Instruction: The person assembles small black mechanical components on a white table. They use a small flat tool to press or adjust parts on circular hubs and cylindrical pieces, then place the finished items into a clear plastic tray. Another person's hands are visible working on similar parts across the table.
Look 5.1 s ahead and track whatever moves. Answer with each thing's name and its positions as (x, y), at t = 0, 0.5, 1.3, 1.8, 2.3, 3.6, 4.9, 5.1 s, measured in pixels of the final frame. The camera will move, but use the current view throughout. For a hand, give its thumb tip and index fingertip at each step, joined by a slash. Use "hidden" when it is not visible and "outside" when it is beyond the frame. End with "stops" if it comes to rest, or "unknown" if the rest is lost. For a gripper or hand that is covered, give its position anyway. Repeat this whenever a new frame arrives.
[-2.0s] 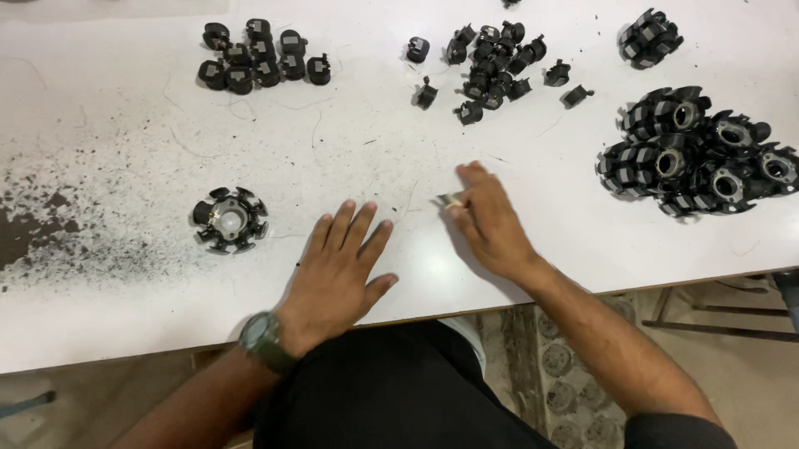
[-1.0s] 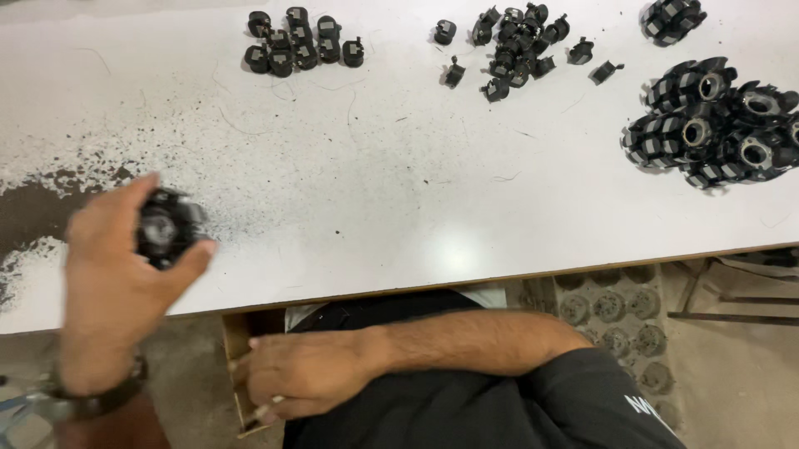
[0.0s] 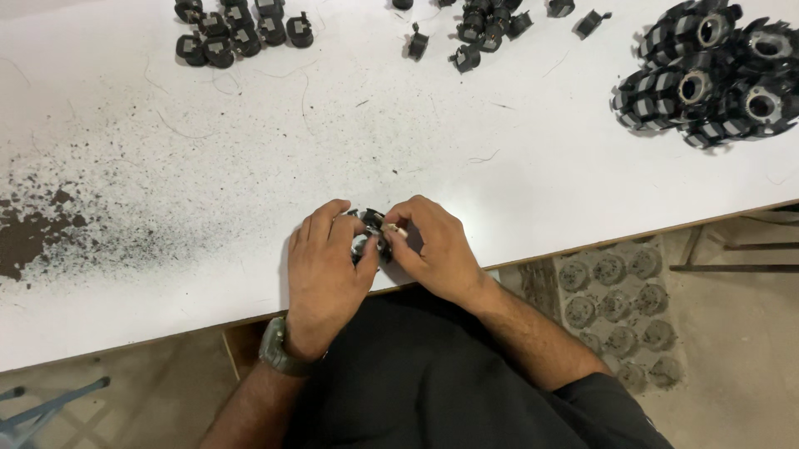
small flat blade tool with taped handle: (396, 231) (392, 251) (389, 248) (382, 248) (391, 237) (390, 255) (482, 175) (443, 198)
black circular hub with metal center: (368, 237) (363, 243) (363, 244) (359, 244) (363, 245) (368, 254) (485, 183) (505, 164)
left hand: (371, 241)/(359, 226) (363, 241)/(360, 232) (362, 242)/(356, 240) (356, 241)/(349, 237) (352, 237)/(344, 228) (352, 242)/(350, 231) (276, 370)/(271, 357) (215, 332)/(207, 327)
right hand: (388, 234)/(391, 221) (383, 250)/(384, 237) (379, 248)/(380, 234) (375, 250)/(374, 237) (386, 244)/(389, 235) (376, 252)/(380, 244) (481, 179)/(485, 175) (447, 207)/(448, 200)

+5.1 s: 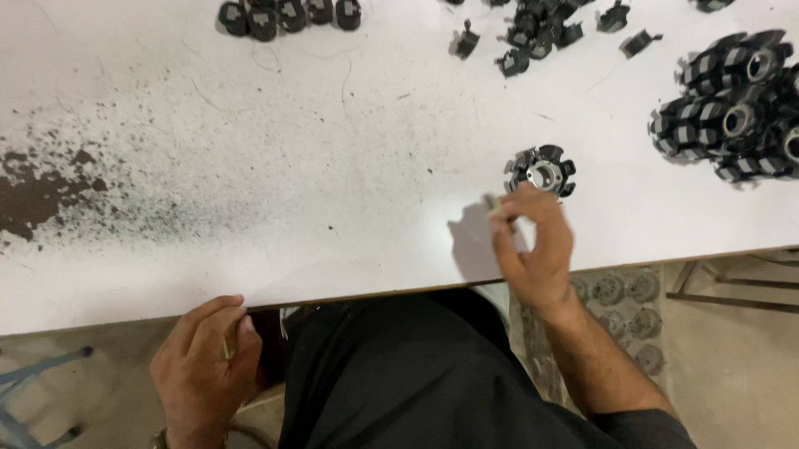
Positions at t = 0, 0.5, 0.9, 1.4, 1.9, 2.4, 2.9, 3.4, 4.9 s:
small flat blade tool with taped handle: (494, 206) (475, 213) (478, 212) (482, 211) (475, 209) (473, 209) (432, 232) (432, 238) (427, 232)
black circular hub with metal center: hidden (216, 180) (216, 180) (216, 180) (272, 180) (388, 238) stops
left hand: (244, 318)/(236, 312) (293, 243)/(267, 224) (292, 189)/(266, 168) (298, 249)/(270, 230) (310, 201)/(260, 143) (384, 272)/(407, 191) (393, 233)/(386, 214) (398, 230)/(397, 217) (397, 224)/(393, 212)
right hand: (496, 216)/(500, 209) (478, 241)/(474, 224) (465, 207)/(467, 201) (483, 246)/(487, 227) (474, 239)/(478, 227) (474, 222)/(479, 201) (425, 238)/(430, 223) (422, 241)/(428, 224) (417, 235)/(421, 218)

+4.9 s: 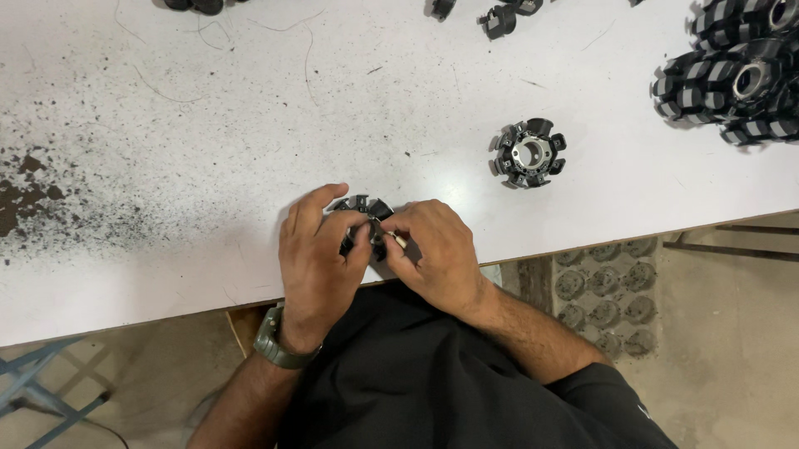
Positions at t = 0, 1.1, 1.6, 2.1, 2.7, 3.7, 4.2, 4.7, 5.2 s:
small flat blade tool with taped handle: (397, 238) (399, 241) (403, 238) (406, 230) (413, 229) (411, 238) (398, 244) (396, 227) (547, 170)
black circular hub with metal center: (363, 227) (366, 228) (356, 234) (367, 230) (373, 230) (382, 231) (377, 230) (389, 232) (525, 169)
small black cylindrical coil piece: hidden hidden hidden hidden (142, 19) (142, 19) (142, 19) (142, 19) (159, 48)
left hand: (367, 228)/(361, 217) (364, 228)/(357, 234) (338, 225)/(323, 218) (368, 231)/(353, 213) (361, 222)/(360, 204) (369, 221)/(367, 209) (351, 231)/(354, 224) (338, 217)/(330, 208) (184, 59)/(159, 36)
right hand: (387, 240)/(389, 225) (384, 239)/(386, 228) (392, 237)/(397, 226) (393, 232)/(398, 223) (402, 231)/(407, 224) (397, 240)/(401, 227) (387, 242)/(391, 232) (396, 237)/(401, 231) (535, 167)/(544, 162)

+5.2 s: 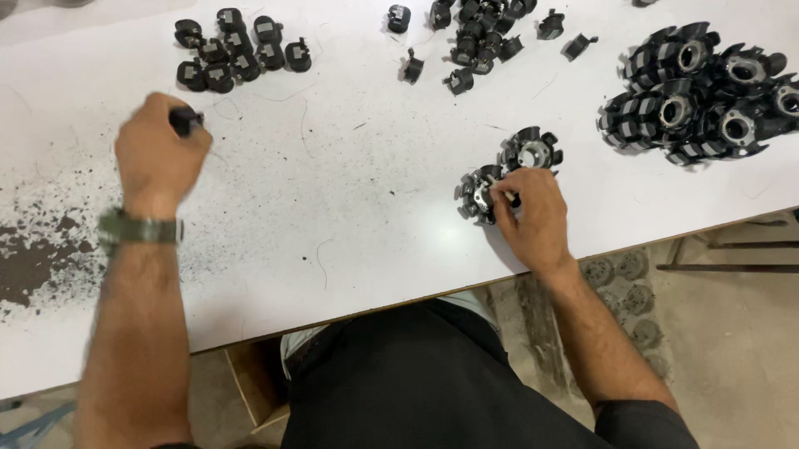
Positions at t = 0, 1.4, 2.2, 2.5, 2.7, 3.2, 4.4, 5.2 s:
small flat blade tool with taped handle: (506, 193) (373, 258) (370, 291) (365, 284) (362, 284) (363, 284) (363, 242) (365, 249)
black circular hub with metal center: (488, 195) (510, 170) stops
small black cylindrical coil piece: (185, 121) (350, 265) (352, 267) (350, 265) (347, 264) (348, 264) (348, 266) (352, 272)
left hand: (204, 127)/(185, 112) (340, 284)/(336, 275) (339, 286)/(335, 280) (340, 283)/(335, 279) (338, 285)/(335, 279) (342, 277)/(337, 275) (330, 284)/(321, 258) (340, 290)/(338, 279)
right hand: (497, 192)/(501, 186) (364, 287)/(363, 271) (362, 293)/(359, 283) (362, 291)/(359, 281) (360, 290)/(357, 279) (361, 288)/(357, 278) (360, 281)/(355, 259) (356, 289)/(359, 262)

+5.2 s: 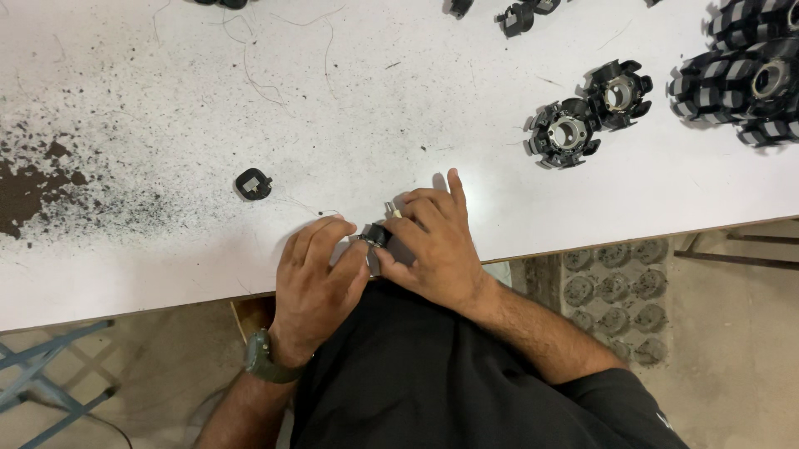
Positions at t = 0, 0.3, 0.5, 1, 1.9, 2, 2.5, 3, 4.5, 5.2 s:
small flat blade tool with taped handle: (393, 211) (391, 215) (394, 214) (402, 226) (456, 198) (453, 188) (415, 215) (428, 212) (424, 266) (409, 255)
small black cylindrical coil piece: (375, 234) (374, 241) (377, 240) (378, 240) (442, 174) (453, 161) stops
small black cylindrical coil piece: (252, 185) (252, 185) (252, 185) (252, 185) (252, 185) (248, 180) (397, 238) (406, 239) stops
left hand: (362, 255)/(363, 244) (359, 245)/(355, 240) (359, 250)/(352, 248) (361, 255)/(351, 254) (225, 213)/(263, 171) (224, 206)/(263, 171) (406, 259)/(372, 213) (393, 253)/(394, 247) (401, 249)/(398, 245) (392, 253)/(393, 247)
right hand: (379, 254)/(385, 225) (384, 259)/(385, 230) (384, 259)/(385, 232) (388, 263)/(388, 241) (452, 205)/(447, 194) (458, 211)/(447, 203) (404, 258)/(405, 224) (405, 260)/(420, 230) (414, 262)/(418, 258) (412, 262)/(412, 259)

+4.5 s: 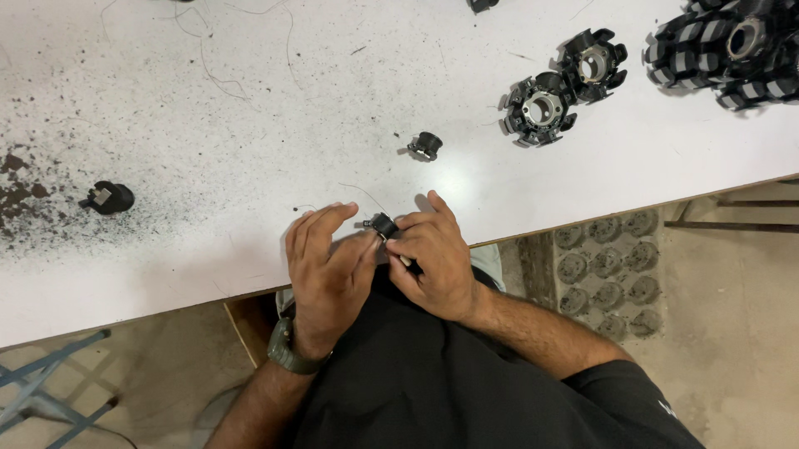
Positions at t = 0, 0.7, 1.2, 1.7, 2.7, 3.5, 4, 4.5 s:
small flat blade tool with taped handle: (399, 256) (384, 246) (424, 257) (403, 199) (409, 203) (403, 207) (407, 204) (407, 201)
left hand: (374, 240)/(369, 236) (366, 245)/(365, 238) (363, 241)/(361, 205) (387, 235)/(389, 213) (357, 232)/(353, 227) (370, 234)/(368, 235) (373, 233)/(370, 235) (364, 233)/(363, 235)
right hand: (390, 253)/(392, 248) (389, 253)/(386, 250) (413, 265)/(409, 269) (390, 245)/(393, 213) (394, 248)/(397, 216) (389, 252)/(393, 219) (391, 250)/(396, 217) (392, 248)/(398, 214)

